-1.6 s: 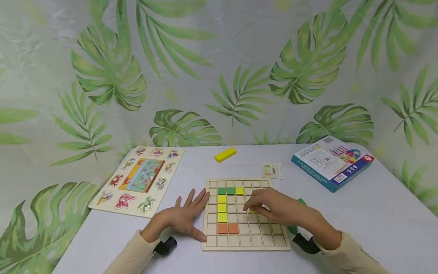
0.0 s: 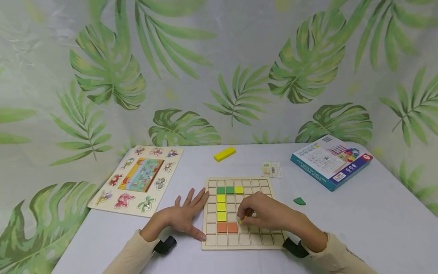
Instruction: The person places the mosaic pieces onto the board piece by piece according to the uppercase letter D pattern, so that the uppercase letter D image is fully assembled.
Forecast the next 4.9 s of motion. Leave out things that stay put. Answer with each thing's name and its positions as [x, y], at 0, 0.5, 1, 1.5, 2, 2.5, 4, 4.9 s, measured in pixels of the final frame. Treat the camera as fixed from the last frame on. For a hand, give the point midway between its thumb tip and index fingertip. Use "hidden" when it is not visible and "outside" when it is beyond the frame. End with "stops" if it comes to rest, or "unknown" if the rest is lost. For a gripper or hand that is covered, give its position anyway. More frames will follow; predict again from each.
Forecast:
green quarter-circle tile: hidden hidden hidden hidden hidden hidden [292, 224] [283, 213]
right hand: [243, 221] [243, 222] [243, 219] [244, 222] [243, 226] [243, 226] [289, 226] [282, 215]

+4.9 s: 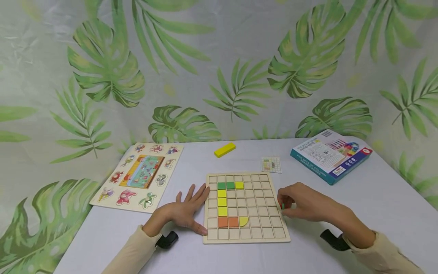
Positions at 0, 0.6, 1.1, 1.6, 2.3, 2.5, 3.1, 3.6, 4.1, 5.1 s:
green quarter-circle tile: [283, 208] [260, 204] [255, 210] [254, 213] [254, 211] [255, 213] [252, 212] stops
right hand: [282, 209] [261, 204] [257, 210] [256, 214] [256, 212] [256, 213] [253, 214] [252, 211] [255, 210] [293, 199]

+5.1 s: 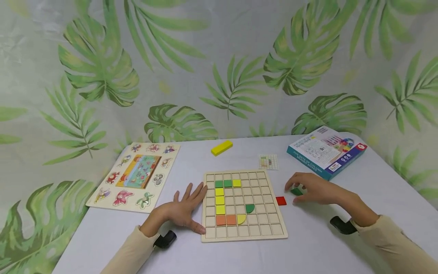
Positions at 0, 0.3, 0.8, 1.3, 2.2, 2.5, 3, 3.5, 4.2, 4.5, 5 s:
red square tile: [281, 201] [281, 201] [280, 196] [268, 192] [250, 200] stops
right hand: [290, 196] [283, 201] [282, 196] [270, 193] [254, 199] [253, 199] [253, 200] [271, 193] [290, 190] [294, 193] [294, 191]

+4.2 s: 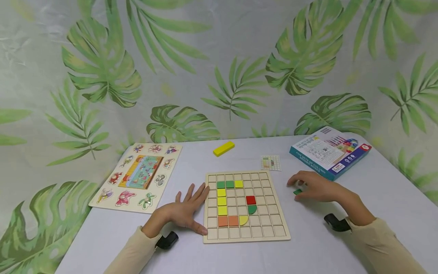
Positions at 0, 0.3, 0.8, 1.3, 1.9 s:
green quarter-circle tile: [298, 192] [299, 192] [297, 191] [298, 190] [277, 185]
right hand: [292, 191] [297, 194] [297, 193] [298, 191] [280, 185]

